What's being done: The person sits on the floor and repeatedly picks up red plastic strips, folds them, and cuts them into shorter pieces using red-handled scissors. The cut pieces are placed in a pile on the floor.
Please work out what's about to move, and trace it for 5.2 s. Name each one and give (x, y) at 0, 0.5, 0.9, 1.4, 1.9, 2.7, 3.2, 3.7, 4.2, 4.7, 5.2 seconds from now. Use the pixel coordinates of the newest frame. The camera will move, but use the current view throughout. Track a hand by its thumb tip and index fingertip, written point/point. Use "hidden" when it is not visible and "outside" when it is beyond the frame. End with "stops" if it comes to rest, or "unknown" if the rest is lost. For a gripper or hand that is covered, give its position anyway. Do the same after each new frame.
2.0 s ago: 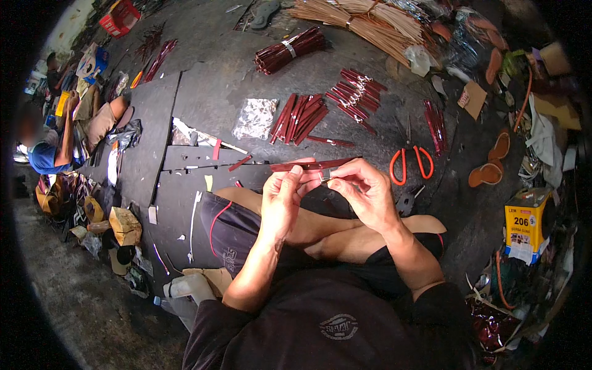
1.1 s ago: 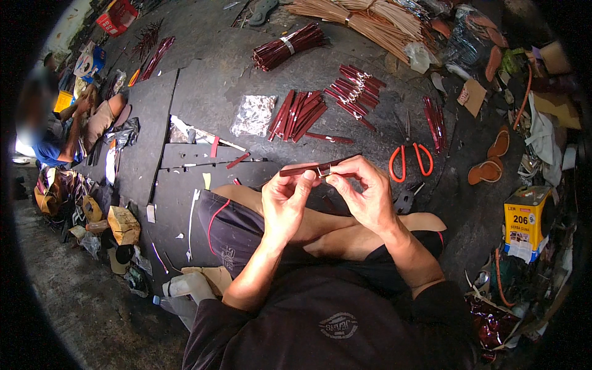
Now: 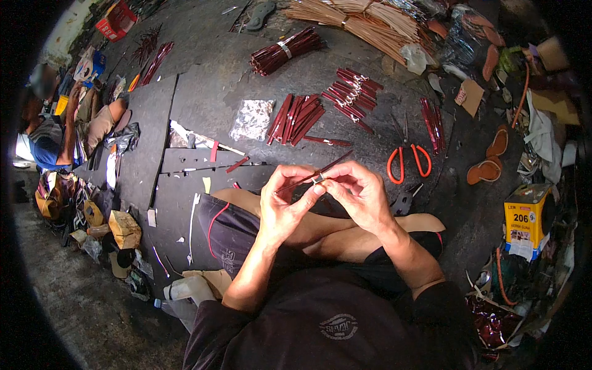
dark red strap with small metal buckle: (316, 174) (313, 183) (318, 187) (321, 190) (317, 176) (320, 174) (323, 178) (321, 174) (320, 176) (322, 173) (329, 170)
left hand: (322, 189)/(310, 174) (320, 196)/(310, 180) (318, 199)/(314, 182) (321, 204)/(313, 185) (309, 181)/(314, 170) (305, 175)/(314, 175) (316, 186)/(320, 173) stops
right hand: (329, 184)/(326, 176) (328, 184)/(329, 167) (327, 195)/(327, 180) (330, 196)/(328, 184) (330, 192)/(329, 180) (335, 187)/(333, 179) (334, 187)/(331, 180) (332, 184)/(328, 177) (330, 185)/(326, 178) (331, 185)/(329, 175) (333, 189)/(337, 175)

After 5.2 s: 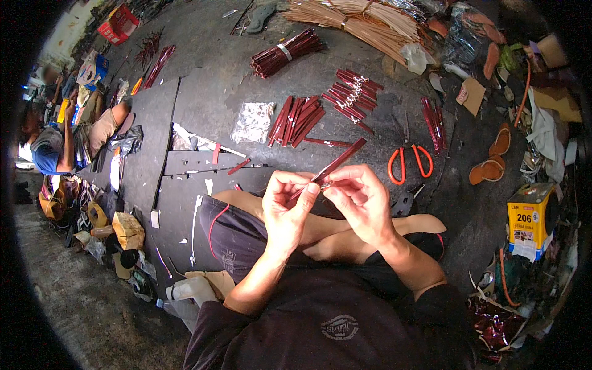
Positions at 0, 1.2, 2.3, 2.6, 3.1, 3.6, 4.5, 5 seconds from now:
dark red strap with small metal buckle: (327, 171) (321, 172) (316, 201) (322, 205) (318, 180) (320, 198) (328, 178) (329, 184)
left hand: (316, 188)/(309, 175) (320, 196)/(312, 172) (317, 216)/(316, 195) (324, 223)/(319, 199) (321, 200)/(310, 181) (321, 212)/(316, 192) (318, 197)/(318, 180) (308, 204)/(328, 188)
right hand: (331, 191)/(334, 176) (329, 188)/(328, 178) (327, 211)/(327, 193) (332, 212)/(334, 199) (331, 194)/(333, 177) (331, 204)/(332, 192) (332, 194)/(334, 180) (342, 207)/(338, 202)

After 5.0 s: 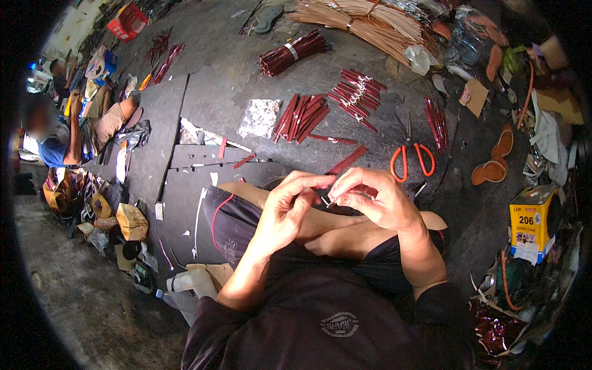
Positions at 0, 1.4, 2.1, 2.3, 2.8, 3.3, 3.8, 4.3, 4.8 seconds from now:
dark red strap with small metal buckle: (330, 175) (328, 179) (326, 179) (327, 179) (325, 179) (319, 186) (328, 198) (320, 188) (323, 183)
left hand: (310, 194)/(329, 179) (315, 184)/(320, 182) (315, 183)/(323, 182) (316, 182)/(324, 182) (317, 189)/(319, 177) (322, 204)/(315, 182) (324, 212)/(323, 190) (315, 191)/(316, 182) (314, 185)/(320, 172)
right hand: (342, 196)/(339, 192) (342, 190)/(337, 185) (339, 188)/(335, 183) (341, 187)/(336, 182) (336, 184)/(331, 181) (339, 187)/(343, 166) (337, 206)/(339, 196) (336, 204)/(329, 188) (339, 195)/(338, 187)

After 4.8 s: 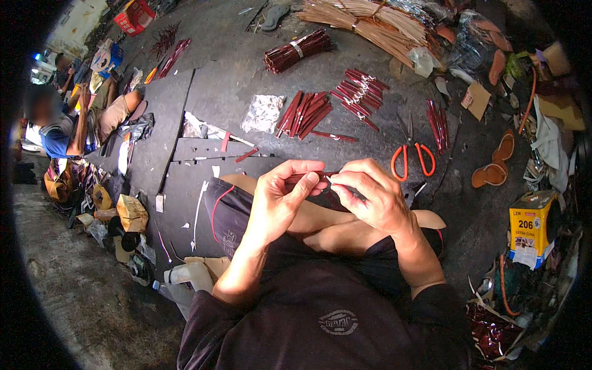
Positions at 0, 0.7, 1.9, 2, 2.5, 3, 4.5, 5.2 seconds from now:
dark red strap with small metal buckle: (324, 176) (324, 181) (301, 191) (301, 188) (304, 171) (296, 187) (316, 190) (312, 182)
left hand: (315, 177)/(320, 165) (330, 194)/(325, 172) (294, 199)/(294, 188) (291, 198)/(291, 187) (303, 178)/(295, 170) (291, 193)/(284, 182) (312, 190)/(311, 181) (303, 179)/(307, 178)
right hand: (339, 188)/(338, 179) (341, 195)/(334, 183) (312, 200)/(310, 184) (310, 200)/(308, 183) (320, 180)/(320, 170) (310, 194)/(313, 179) (326, 193)/(327, 189) (324, 191)/(318, 183)

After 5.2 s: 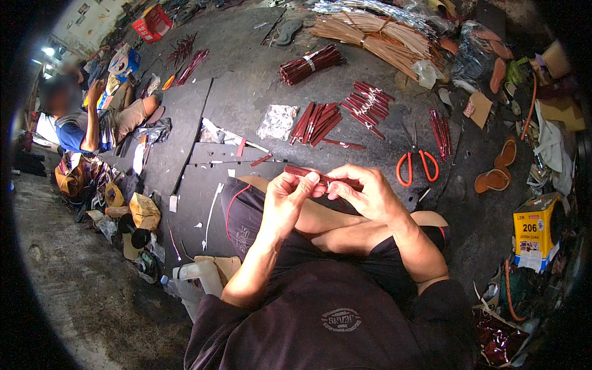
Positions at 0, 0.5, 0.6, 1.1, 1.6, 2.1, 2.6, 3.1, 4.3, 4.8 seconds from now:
dark red strap with small metal buckle: (323, 179) (325, 177) (325, 177) (326, 179) (328, 180) (319, 178) (322, 179) (317, 171) (310, 158) (315, 170)
left hand: (315, 176)/(319, 175) (318, 177)/(321, 174) (319, 178)/(322, 174) (322, 180)/(321, 177) (322, 180)/(324, 178) (316, 179)/(317, 175) (322, 182)/(317, 169) (294, 166)/(297, 156) (276, 156)/(293, 156) (306, 166)/(309, 170)
right hand: (333, 187)/(329, 180) (332, 182)/(332, 179) (332, 182)/(333, 179) (333, 184)/(330, 181) (334, 187)/(335, 183) (325, 184)/(326, 180) (332, 185)/(336, 180) (353, 168)/(347, 167) (338, 177)/(338, 181) (323, 177)/(325, 171)

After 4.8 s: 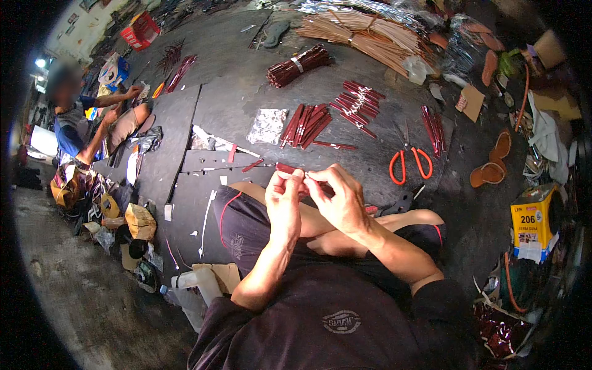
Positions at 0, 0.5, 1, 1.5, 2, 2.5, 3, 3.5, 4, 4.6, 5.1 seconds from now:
dark red strap with small metal buckle: (306, 175) (305, 179) (296, 165) (295, 162) (293, 162) (319, 137) (367, 85) stops
left hand: (296, 171)/(300, 174) (301, 179)/(294, 164) (290, 164)/(291, 155) (284, 162)/(291, 156) (279, 160)/(289, 155) (266, 168)/(258, 154) (245, 179)/(237, 174) stops
right hand: (314, 182)/(316, 176) (312, 188)/(312, 173) (323, 174)/(320, 164) (330, 170)/(330, 158) (334, 169)/(334, 158) (342, 145)/(343, 137) (382, 91)/(384, 89) (380, 98)/(381, 93) (374, 99)/(375, 97) (368, 105)/(371, 101) (368, 107)/(370, 104)

